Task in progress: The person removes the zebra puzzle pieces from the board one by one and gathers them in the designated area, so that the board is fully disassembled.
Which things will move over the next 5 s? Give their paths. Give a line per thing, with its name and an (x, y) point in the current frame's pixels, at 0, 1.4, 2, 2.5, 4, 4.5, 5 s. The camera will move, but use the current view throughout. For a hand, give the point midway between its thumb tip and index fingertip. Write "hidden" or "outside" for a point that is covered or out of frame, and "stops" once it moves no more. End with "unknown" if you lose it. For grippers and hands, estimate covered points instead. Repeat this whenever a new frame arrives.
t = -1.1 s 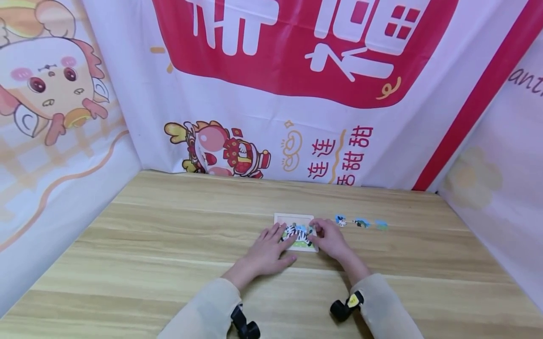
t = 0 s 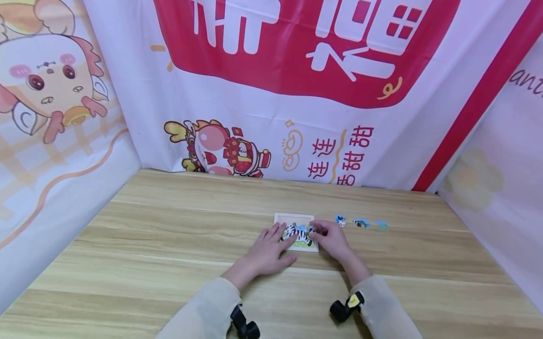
zebra rump puzzle piece: (309, 229) (351, 220) (386, 228) (391, 239) (387, 244) stops
right hand: (305, 228) (352, 218) (386, 226) (392, 236) (387, 241) stops

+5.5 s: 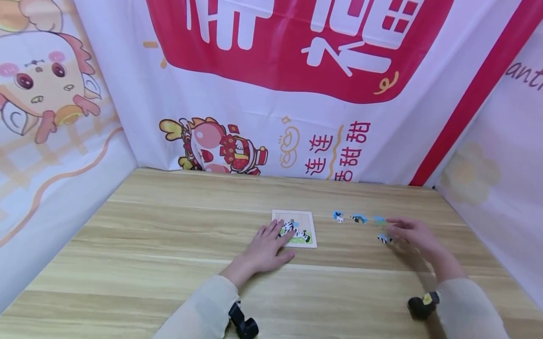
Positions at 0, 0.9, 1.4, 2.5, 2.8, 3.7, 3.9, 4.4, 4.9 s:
zebra striped body puzzle piece: (294, 225) (294, 225) (294, 225) (293, 226) (293, 226) (295, 224) (299, 220) (319, 214) (348, 218)
left hand: (291, 241) (279, 228) (278, 228) unknown
right hand: (383, 222) (313, 215) (297, 222) (292, 227) (292, 226) (296, 222) (299, 219) (318, 212) (349, 215)

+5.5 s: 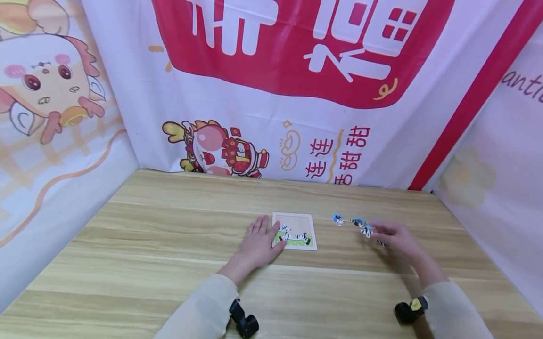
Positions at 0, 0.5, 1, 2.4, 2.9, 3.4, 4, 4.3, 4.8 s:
right hand: (365, 228) (365, 234) (363, 236) (342, 219) (307, 215) (289, 219) (284, 226) stops

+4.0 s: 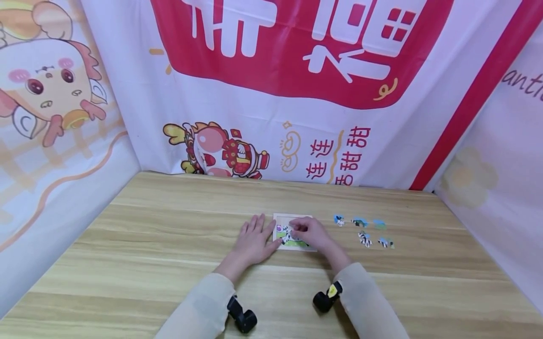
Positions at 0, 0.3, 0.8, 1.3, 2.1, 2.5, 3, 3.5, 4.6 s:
zebra pink muzzle puzzle piece: (283, 229) (284, 229) (284, 228) (285, 228) (287, 223) (292, 218) (312, 217) (339, 222) (347, 234)
right hand: (285, 227) (282, 229) (283, 228) (282, 229) (286, 223) (291, 218) (311, 216) (336, 221) (345, 233)

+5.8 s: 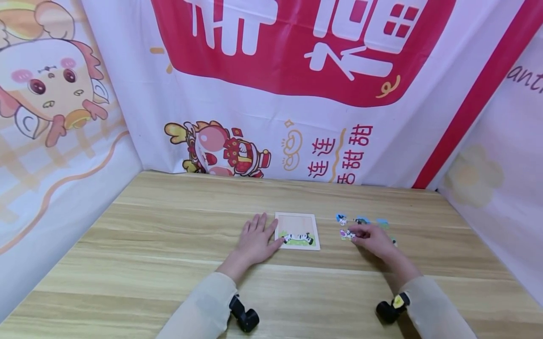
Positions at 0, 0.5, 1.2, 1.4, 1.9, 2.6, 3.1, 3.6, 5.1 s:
zebra leg and grass puzzle piece: (309, 239) (309, 239) (309, 239) (309, 239) (308, 239) (308, 239) (309, 238) (308, 238) (369, 232)
right hand: (345, 233) (347, 228) (322, 228) (314, 229) (306, 238) (306, 241) (307, 240) (307, 239) (366, 231)

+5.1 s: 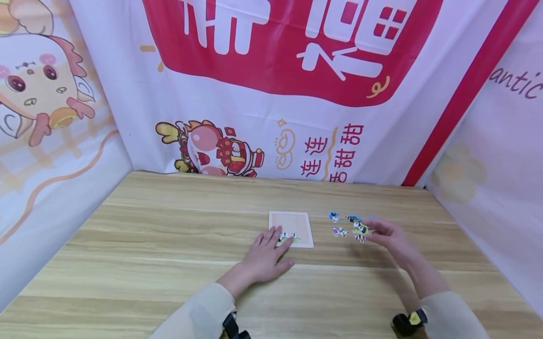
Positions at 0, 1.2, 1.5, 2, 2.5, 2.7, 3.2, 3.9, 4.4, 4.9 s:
zebra leg and grass puzzle piece: (361, 229) (391, 252) (390, 257) stops
right hand: (358, 228) (389, 253) (387, 255) (385, 257) (384, 256) (385, 254) (389, 246) (349, 220) (311, 222) (293, 235)

